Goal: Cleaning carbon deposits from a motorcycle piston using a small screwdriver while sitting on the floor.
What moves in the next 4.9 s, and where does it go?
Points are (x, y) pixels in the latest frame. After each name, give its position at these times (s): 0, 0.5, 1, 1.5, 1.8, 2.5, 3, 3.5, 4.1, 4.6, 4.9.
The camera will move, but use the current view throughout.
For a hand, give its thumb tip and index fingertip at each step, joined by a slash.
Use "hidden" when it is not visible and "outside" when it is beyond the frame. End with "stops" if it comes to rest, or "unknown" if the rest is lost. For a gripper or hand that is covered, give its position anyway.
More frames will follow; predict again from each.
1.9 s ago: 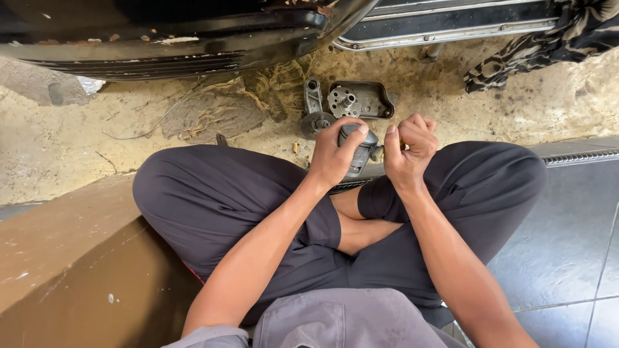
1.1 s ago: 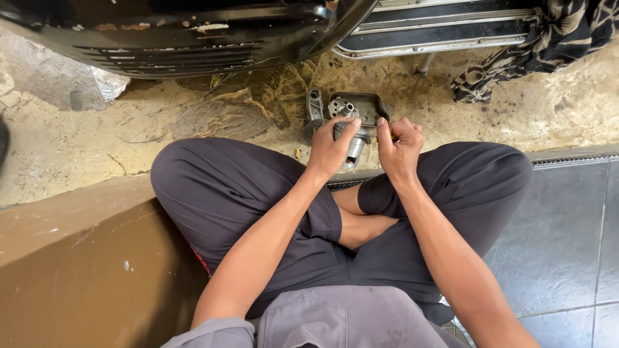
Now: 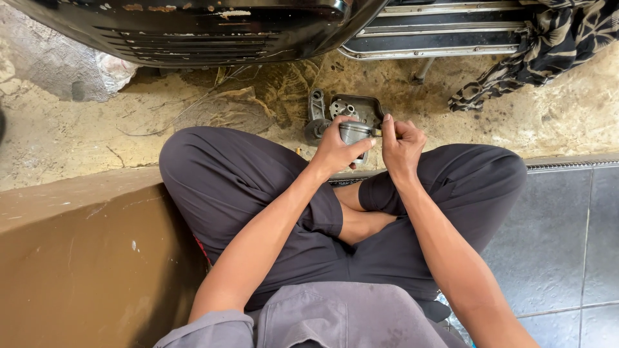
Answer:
small yellow-handled tool: (378, 131) (379, 132) (379, 131) (378, 129) (379, 129) (379, 130) (379, 129) (389, 133) (390, 128) stops

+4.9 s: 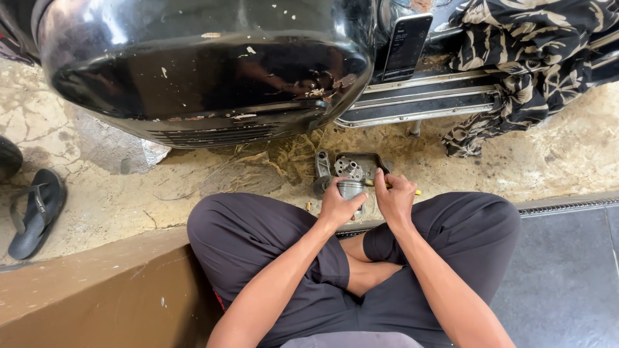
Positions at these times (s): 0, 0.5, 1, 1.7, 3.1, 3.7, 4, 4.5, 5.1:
silver metal piston: (351, 192) (350, 194) (348, 192) (349, 193) (346, 185) (314, 169) (318, 173) (348, 191) (341, 194)
small yellow-handled tool: (388, 186) (384, 186) (384, 187) (384, 188) hidden (382, 180) (385, 182) (378, 192) (373, 197)
left hand: (365, 196)/(350, 184) (364, 195)/(348, 183) (363, 193)/(347, 181) (363, 194)/(346, 181) (360, 179)/(347, 168) (310, 153)/(317, 157) (304, 155)/(317, 159) (342, 171)/(348, 179) (344, 172)/(343, 176)
right hand: (382, 170)/(386, 197) (377, 169)/(381, 197) (377, 170)/(381, 198) (375, 171)/(381, 198) (376, 171)/(373, 193) (393, 167)/(381, 183) (394, 167)/(384, 184) (362, 187)/(369, 198) (356, 192)/(363, 205)

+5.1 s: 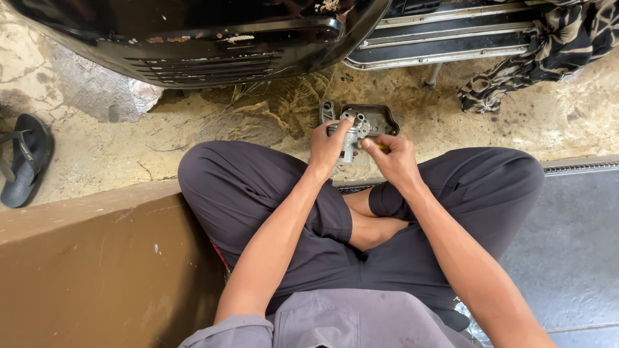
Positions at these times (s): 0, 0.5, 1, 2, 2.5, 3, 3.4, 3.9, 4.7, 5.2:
right hand: (362, 141)/(369, 156) (370, 131)/(374, 147) (356, 147)/(368, 155) (359, 148)/(373, 158) (358, 147)/(371, 156) (359, 144)/(373, 156) (351, 158)/(370, 164) (351, 155)/(368, 160) (354, 153)/(370, 158) (359, 145)/(376, 156)

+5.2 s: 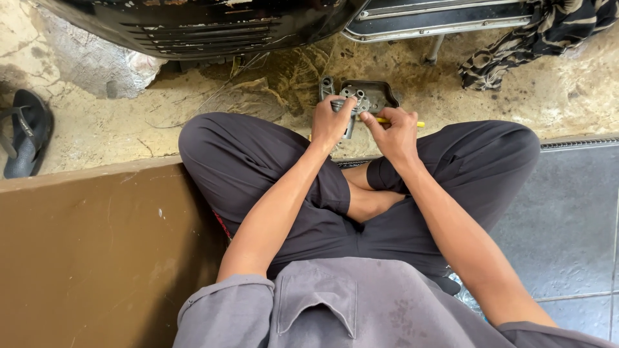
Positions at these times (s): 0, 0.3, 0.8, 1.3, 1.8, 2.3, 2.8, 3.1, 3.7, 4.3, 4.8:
left hand: (352, 96)/(346, 101) (353, 95)/(347, 100) (354, 100)/(347, 104) (358, 101)/(351, 103) (358, 93)/(358, 102) (360, 88)/(362, 103) (348, 86)/(356, 102) (345, 85)/(355, 101) (349, 85)/(354, 99) stops
right hand: (359, 116)/(376, 128) (355, 120)/(374, 128) (355, 121)/(374, 129) (347, 134)/(367, 136) (363, 113)/(371, 124) (370, 106)/(372, 124) (369, 103)/(370, 125) (365, 105)/(371, 129) (365, 107)/(371, 129) (367, 104)/(371, 126) (361, 109)/(368, 124)

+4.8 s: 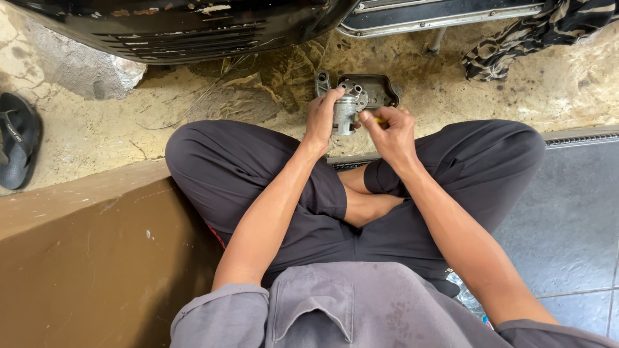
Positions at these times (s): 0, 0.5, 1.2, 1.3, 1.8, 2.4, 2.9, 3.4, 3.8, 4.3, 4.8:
left hand: (349, 87)/(354, 102) (357, 90)/(359, 107) (357, 86)/(345, 115) (349, 89)/(338, 114) (359, 91)/(348, 117) (357, 88)/(343, 115) (361, 89)/(347, 116) (363, 89)/(353, 116) (352, 93)/(358, 106) (347, 85)/(356, 100) (347, 82)/(354, 96)
right hand: (359, 113)/(367, 128) (362, 112)/(370, 127) (361, 114)/(371, 128) (355, 122)/(370, 132) (357, 119)/(371, 130) (366, 113)/(374, 126) (368, 111)/(375, 126) (367, 113)/(376, 127) (364, 116)/(372, 131) (374, 106)/(375, 132) (370, 110)/(374, 132)

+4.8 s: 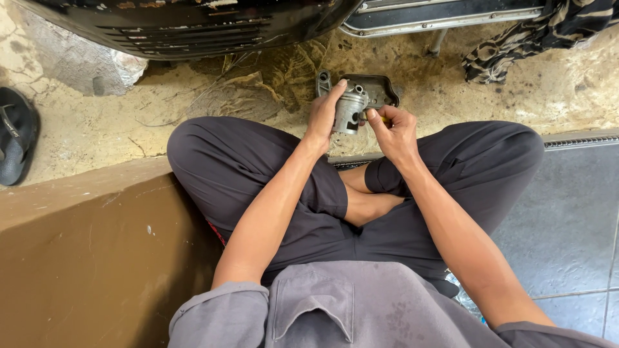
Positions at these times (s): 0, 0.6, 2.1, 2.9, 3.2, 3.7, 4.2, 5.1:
silver metal piston: (349, 114) (350, 118) (352, 118) (359, 137) (360, 136) (363, 137) (362, 137) (365, 131)
small yellow-handled tool: (384, 119) (388, 116) (388, 125) (395, 103) (416, 134) (419, 132) (418, 135) (413, 140)
left hand: (349, 81)/(355, 95) (354, 90)/(357, 107) (356, 90)/(358, 106) (360, 104)/(386, 109) (365, 117)/(386, 111) (374, 145)/(381, 109) (377, 154)/(379, 113) (380, 152)/(371, 104)
right hand: (370, 109)/(374, 131) (376, 105)/(375, 128) (370, 120)/(376, 136) (402, 96)/(396, 118) (417, 124)/(413, 143) (396, 130)/(410, 143) (392, 132)/(408, 145) (383, 135)/(404, 147)

